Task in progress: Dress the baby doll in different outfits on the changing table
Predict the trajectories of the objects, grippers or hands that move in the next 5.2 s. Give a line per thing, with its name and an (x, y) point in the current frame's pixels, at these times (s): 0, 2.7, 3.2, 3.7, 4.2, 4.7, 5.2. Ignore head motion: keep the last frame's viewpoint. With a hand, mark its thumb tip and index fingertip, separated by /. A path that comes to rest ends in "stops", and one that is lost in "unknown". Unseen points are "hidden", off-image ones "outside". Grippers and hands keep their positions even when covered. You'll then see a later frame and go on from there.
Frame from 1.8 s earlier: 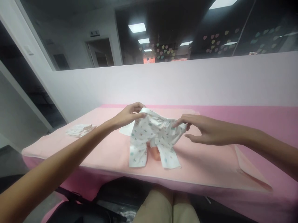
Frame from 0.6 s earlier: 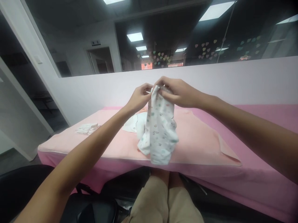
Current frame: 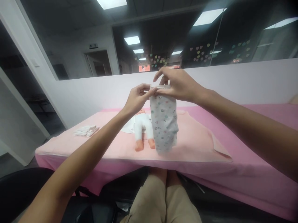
printed white baby pants: (164, 121) (102, 143) (74, 145) stops
baby shirt with blue-green print: (130, 126) (130, 126) (130, 126) (130, 126) (130, 126) (143, 117) (143, 119)
left hand: (160, 89)/(157, 91) (97, 133)/(98, 135) (65, 136)/(60, 136) (70, 132)/(68, 133) (133, 120)/(132, 118) (133, 119)/(132, 118) (130, 120)/(131, 118)

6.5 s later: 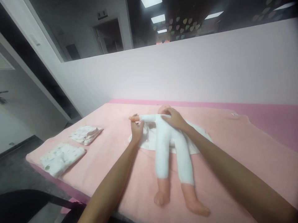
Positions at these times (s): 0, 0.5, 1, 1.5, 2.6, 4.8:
baby doll with white cloth body: (168, 131) (173, 133) (169, 132) (164, 133) (165, 132) outside
right hand: (163, 117)/(163, 113) (183, 126)/(181, 121) (186, 126)/(183, 122) (191, 127)/(188, 123) (186, 126)/(190, 126) unknown

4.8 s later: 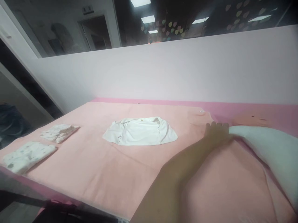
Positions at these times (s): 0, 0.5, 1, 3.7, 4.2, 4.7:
baby doll with white cloth body: (272, 146) (267, 143) stops
baby shirt with pink print: (60, 132) (60, 132) (60, 132) (62, 130) (52, 107) hidden
left hand: (234, 135)/(228, 128) (213, 141)/(212, 134) (106, 133)/(101, 132) (63, 124)/(58, 126) (36, 86)/(29, 93) unknown

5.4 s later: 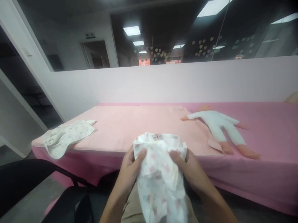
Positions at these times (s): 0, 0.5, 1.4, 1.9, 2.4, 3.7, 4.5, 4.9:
baby shirt with pink print: (161, 173) (148, 156) (146, 126) (145, 126) (142, 122) (147, 126) (146, 127) (146, 119)
left hand: (146, 151)/(147, 142) (135, 144)/(136, 144) (140, 119)/(141, 117) (141, 120)/(141, 116) unknown
right hand: (168, 148)/(165, 146) (163, 154)/(163, 147) (153, 116)/(155, 118) (149, 118)/(152, 119) (133, 115)/(134, 114) (173, 118)/(174, 115) (171, 117)/(173, 117) (170, 108)/(171, 109)

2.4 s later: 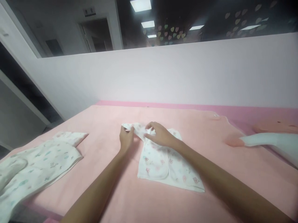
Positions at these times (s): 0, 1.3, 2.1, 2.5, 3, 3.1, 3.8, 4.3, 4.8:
baby shirt with pink print: (164, 158) (167, 153) (166, 153) (164, 138) (164, 140) (166, 140) (171, 142) stops
right hand: (145, 135)/(146, 131) (215, 142)/(215, 134) (209, 135)/(210, 136) (207, 119)/(207, 120) (176, 149)/(181, 150) (169, 157)/(177, 157) (216, 150)/(222, 155) (202, 170)/(192, 151) (169, 153)/(176, 160)

